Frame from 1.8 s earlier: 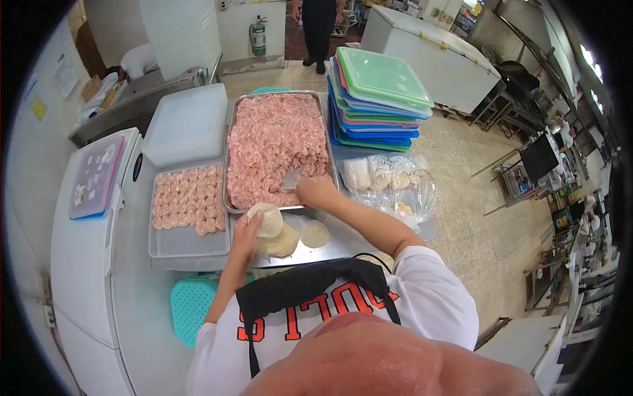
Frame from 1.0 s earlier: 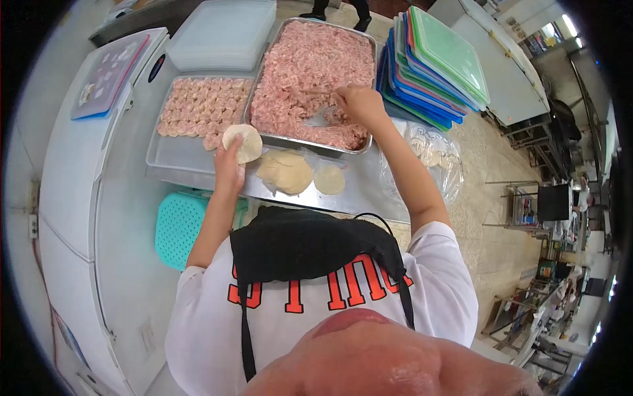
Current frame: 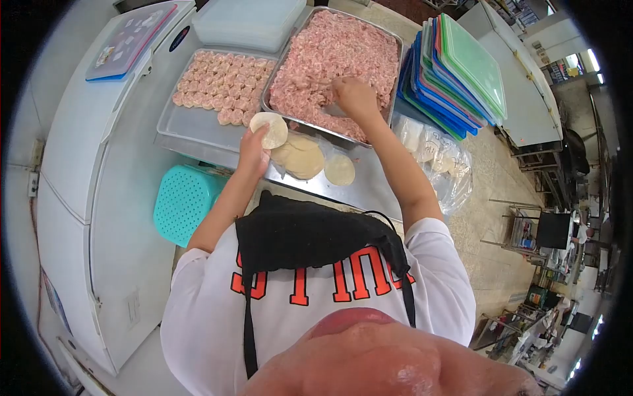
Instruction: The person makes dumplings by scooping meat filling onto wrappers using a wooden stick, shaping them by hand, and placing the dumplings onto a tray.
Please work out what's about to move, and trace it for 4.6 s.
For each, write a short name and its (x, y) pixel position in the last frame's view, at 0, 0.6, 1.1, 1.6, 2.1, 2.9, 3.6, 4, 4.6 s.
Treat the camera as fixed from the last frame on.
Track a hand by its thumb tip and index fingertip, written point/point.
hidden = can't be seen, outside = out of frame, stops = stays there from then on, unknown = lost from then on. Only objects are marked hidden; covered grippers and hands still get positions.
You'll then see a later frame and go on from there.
wooden stick: (324, 85) (318, 108) (353, 102) (377, 94) (345, 92) (369, 93) (359, 107) (362, 108) (376, 112)
round dumpling wrapper: (269, 130) (291, 131) (276, 124) (329, 80) (315, 77) (327, 69) (336, 88) (334, 88) (334, 93)
left hand: (265, 121)/(268, 114) (291, 133)/(296, 131) (273, 127)/(276, 118) (328, 68)/(328, 68) (287, 53)/(314, 54) (330, 69)/(333, 51) (348, 104)/(351, 89) (338, 106)/(344, 93) (346, 104)/(352, 77)
right hand: (336, 85)/(342, 86) (329, 107)/(331, 109) (360, 102)/(355, 111) (387, 101)/(383, 114) (367, 105)/(368, 95) (392, 105)/(386, 98) (388, 125)/(383, 111) (385, 122)/(381, 110) (399, 133)/(396, 127)

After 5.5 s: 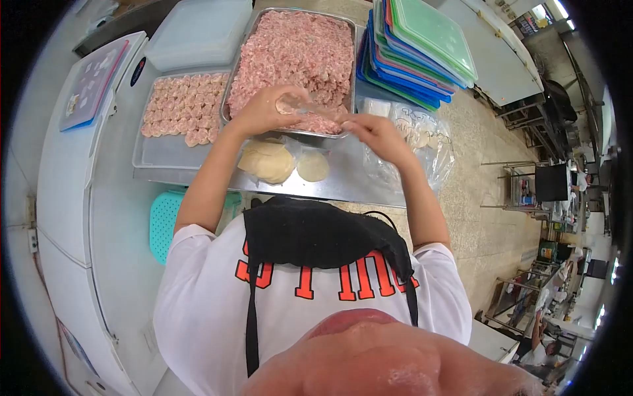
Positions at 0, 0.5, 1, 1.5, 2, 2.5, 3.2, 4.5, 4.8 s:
wooden stick: (324, 113) (320, 91) (313, 100) (307, 94) (316, 92) (304, 89) stops
round dumpling wrapper: (288, 104) (277, 98) (186, 98) (177, 142) (181, 135) stops
round dumpling wrapper: hidden hidden hidden hidden hidden hidden (272, 160) (279, 152) (282, 142)
left hand: (299, 116)/(305, 94) (288, 113)/(284, 97) (196, 108)/(191, 94) (182, 146)/(164, 127) (188, 141)/(178, 120) (289, 164)/(291, 145) (268, 154)/(266, 139) (273, 140)/(274, 133) (275, 134)/(274, 129)
right hand: (353, 119)/(348, 112) (353, 106)/(352, 94) (320, 112)/(319, 112) (320, 109)/(318, 110) (321, 108)/(322, 113) (319, 105)/(322, 113) (316, 112)/(319, 116) (317, 111)/(324, 116) (316, 111)/(323, 114)

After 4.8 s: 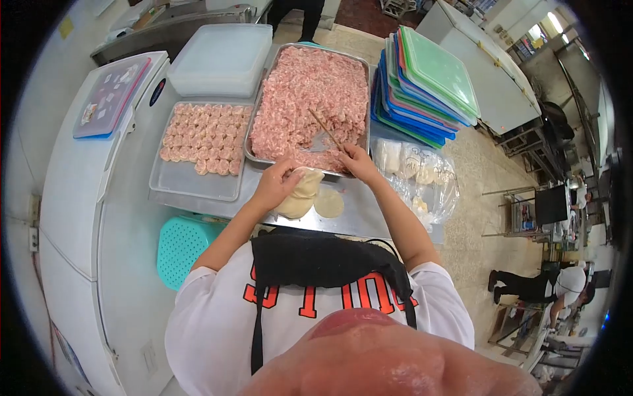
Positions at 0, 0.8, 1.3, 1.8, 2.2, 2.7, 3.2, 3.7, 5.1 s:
wooden stick: (327, 132) (328, 134) (301, 158) (329, 178) (336, 163) (332, 155) (330, 156) (335, 157) (297, 126)
round dumpling wrapper: (306, 180) (312, 186) (308, 174) (314, 175) (302, 172) (295, 169) (283, 175) (298, 167) (238, 171)
left hand: (300, 172)/(298, 167) (307, 184)/(307, 177) (308, 173)/(302, 168) (299, 179)/(317, 169) (293, 174)/(309, 161) (290, 172)/(301, 161) (291, 168)/(294, 161) (292, 171)/(299, 154) (235, 164)/(234, 157)
right hand: (336, 151)/(341, 154) (337, 154)/(340, 155) (319, 192)/(314, 186) (333, 191)/(329, 176) (347, 175)/(346, 168) (346, 171)/(344, 164) (343, 172)/(340, 166) (347, 167)/(344, 163) (309, 126)/(316, 127)

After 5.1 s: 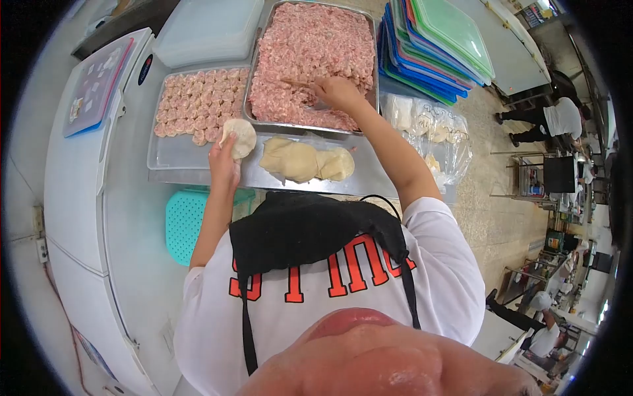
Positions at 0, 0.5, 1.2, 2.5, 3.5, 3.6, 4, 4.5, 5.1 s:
wooden stick: (300, 84) (318, 71) (316, 101) (348, 82) (351, 106) (354, 106) (331, 111) (363, 105) (325, 103)
round dumpling wrapper: (238, 138) (251, 103) (270, 113) (301, 70) (298, 91) (303, 84) (296, 95) (309, 93) (298, 91)
left hand: (235, 131)/(233, 123) (249, 99)/(248, 90) (266, 107)/(268, 99) (291, 57)/(307, 52) (312, 99)/(311, 90) (313, 93)/(313, 76) (314, 102)/(311, 90) (324, 105)/(319, 69) (311, 104)/(306, 90)
right hand: (313, 83)/(320, 84) (338, 72)/(344, 74) (324, 98)/(329, 102) (367, 107)/(365, 103) (368, 124)/(367, 119) (376, 124)/(378, 122) (362, 128)/(357, 119) (381, 119)/(381, 116) (360, 118)/(359, 107)

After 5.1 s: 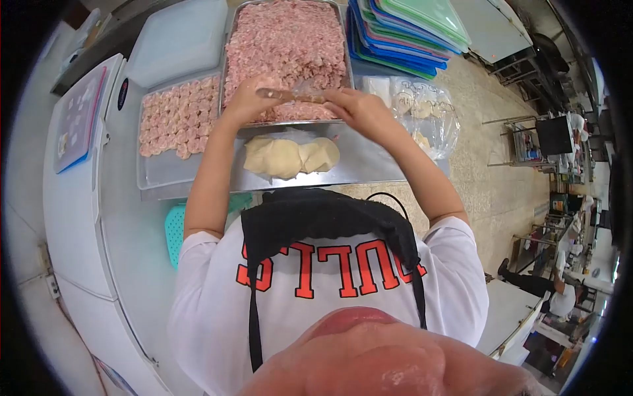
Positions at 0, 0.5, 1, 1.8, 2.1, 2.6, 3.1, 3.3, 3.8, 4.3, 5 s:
wooden stick: (294, 96) (298, 88) (329, 96) (320, 109) (316, 110) (330, 118) (367, 127) (378, 127) (366, 125) (325, 122) (277, 91)
round dumpling wrapper: (267, 89) (257, 90) (267, 89) (286, 100) (279, 103) (300, 110) (339, 119) (349, 119) (333, 120) (296, 121) (249, 90)
left hand: (282, 99)/(276, 87) (274, 97)/(271, 78) (278, 95)/(270, 61) (305, 115)/(300, 92) (296, 116)/(292, 100) (319, 123)/(313, 108) (352, 132)/(345, 121) (364, 132)/(355, 120) (348, 132)/(344, 116) (317, 130)/(309, 119) (271, 94)/(260, 84)
right hand: (331, 104)/(329, 94) (334, 96)/(328, 87) (356, 106)/(359, 104) (359, 126)/(357, 117) (355, 128)/(352, 119) (368, 139)/(363, 127) (401, 145)/(394, 135) (410, 145)/(401, 136) (399, 139)/(391, 130) (364, 135)/(359, 124) (326, 94)/(326, 82)

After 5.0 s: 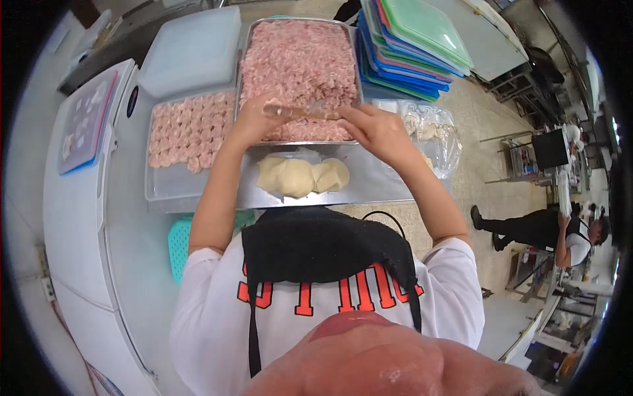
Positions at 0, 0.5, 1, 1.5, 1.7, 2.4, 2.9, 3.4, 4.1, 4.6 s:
wooden stick: (302, 113) (296, 107) (322, 106) (323, 109) (321, 107) (342, 111) (316, 124) (316, 124) (306, 120) (318, 137)
round dumpling wrapper: (271, 109) (239, 117) (179, 179) (185, 171) stops
round dumpling wrapper: hidden hidden hidden hidden hidden hidden (277, 165) (292, 153) (299, 141) (262, 142)
small bunch of dumpling wrappers: hidden hidden hidden hidden hidden hidden hidden (296, 158) (306, 142) (308, 153)
left hand: (291, 114)/(280, 103) (262, 121)/(255, 110) (184, 179)/(172, 169) (187, 169)/(169, 158) (186, 164)/(169, 152) (290, 165)/(289, 157) (272, 167)/(270, 162) (289, 149)/(285, 145) (294, 141)/(296, 137) (241, 137)/(246, 131)
right hand: (348, 118)/(347, 106) (325, 121)/(323, 114) (332, 115)/(330, 122) (332, 116)/(330, 123) (330, 118)/(326, 121) (361, 107)/(370, 105) (343, 125)/(346, 124) (340, 121)/(342, 122) (308, 136)/(310, 144) (324, 158)/(329, 160)

